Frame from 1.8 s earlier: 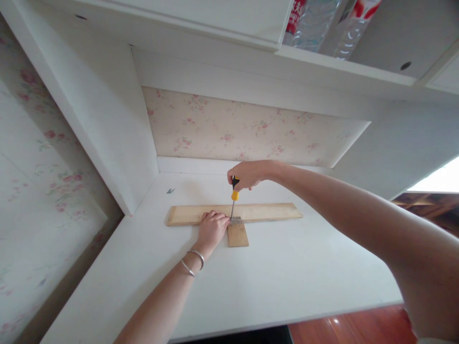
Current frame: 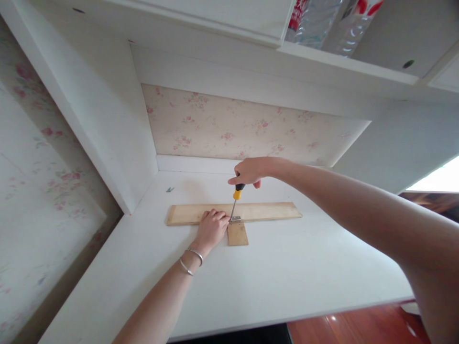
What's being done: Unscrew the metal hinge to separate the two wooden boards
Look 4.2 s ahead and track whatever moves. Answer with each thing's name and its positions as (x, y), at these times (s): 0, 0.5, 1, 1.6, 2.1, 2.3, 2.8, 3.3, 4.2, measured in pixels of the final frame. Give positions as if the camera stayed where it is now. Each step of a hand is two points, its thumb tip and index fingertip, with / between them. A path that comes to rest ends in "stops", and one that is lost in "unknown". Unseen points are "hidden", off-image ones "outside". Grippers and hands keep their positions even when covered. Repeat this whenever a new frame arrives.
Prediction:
right hand: (235, 190)/(243, 185) (242, 194)/(232, 183) (236, 189)/(240, 186) (232, 188)/(237, 183) (237, 195)/(232, 185) (238, 189)/(237, 185) (238, 195)/(229, 182) (229, 187)/(238, 184) (229, 185)/(244, 186)

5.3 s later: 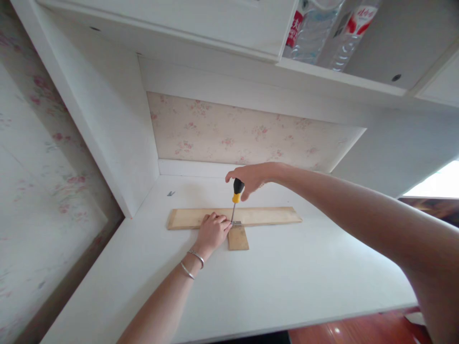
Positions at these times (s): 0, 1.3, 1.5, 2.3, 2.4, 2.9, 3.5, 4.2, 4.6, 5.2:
yellow and black screwdriver: (236, 199) (237, 199) (237, 201) (252, 190) (259, 197) (275, 234) (274, 238) stops
left hand: (231, 225)/(231, 227) (232, 225)/(231, 227) (232, 225)/(232, 227) (228, 224)/(232, 223) (229, 224)/(234, 222) (238, 219)/(236, 225) (238, 221)/(234, 223) (242, 220)/(241, 222) (241, 220)/(236, 221) (236, 208)/(227, 212)
right hand: (244, 197)/(228, 183) (229, 187)/(242, 188) (239, 199)/(232, 188) (265, 191)/(261, 185) (270, 198)/(267, 192) (290, 239)/(286, 233) (285, 249)/(283, 244) (285, 249)/(283, 245) (284, 251)/(282, 245) (283, 255)/(281, 248)

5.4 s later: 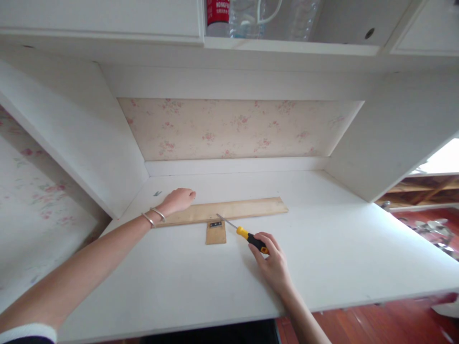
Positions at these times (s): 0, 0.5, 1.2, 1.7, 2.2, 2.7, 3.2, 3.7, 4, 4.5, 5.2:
yellow and black screwdriver: (242, 232) (246, 230) (242, 229) (248, 231) (247, 230) (247, 229) (247, 229) (249, 228) (250, 226) (248, 225) (192, 196)
long wooden board: (221, 210) (221, 210) (221, 210) (221, 210) (221, 210) (221, 210) (221, 210) (221, 211) (215, 188) (199, 177) (198, 176)
small metal hinge: (215, 225) (215, 225) (215, 225) (215, 225) (217, 224) (175, 196) stops
left hand: (194, 193)/(191, 200) (159, 196)/(156, 201) (163, 191)/(162, 194) (203, 225)/(204, 219) (212, 219)/(212, 222) (175, 193)/(174, 195) (178, 187)/(178, 189) (201, 219)/(208, 207) (197, 193)/(206, 183) (187, 182)/(191, 175) (159, 217)/(163, 216)
right hand: (255, 246)/(255, 238) (255, 241)/(259, 235) (249, 241)/(253, 233) (254, 242)/(257, 234) (254, 243)/(257, 234) (254, 241)/(256, 233) (253, 241)/(256, 233) (254, 240)/(258, 232) (256, 238)/(259, 232) (254, 235)/(257, 230) (192, 209)/(189, 201)

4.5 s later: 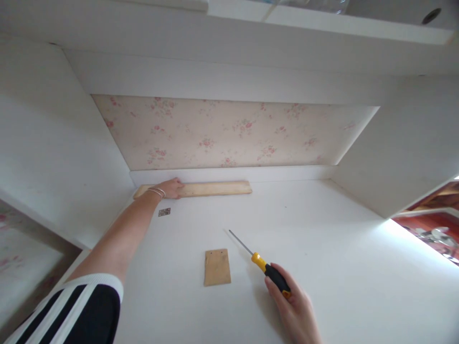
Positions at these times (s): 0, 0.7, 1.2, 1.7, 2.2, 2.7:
yellow and black screwdriver: (259, 261) (186, 222) (171, 218) (160, 219) (178, 217) (166, 218)
left hand: (181, 198)/(185, 188) (139, 260)/(147, 254) (92, 330)/(99, 319) (94, 330)/(102, 320) stops
right hand: (270, 281)/(270, 267) (187, 241)/(182, 228) (162, 239)/(169, 225) (160, 231)/(163, 225) (176, 229)/(180, 224) (156, 233)/(163, 228)

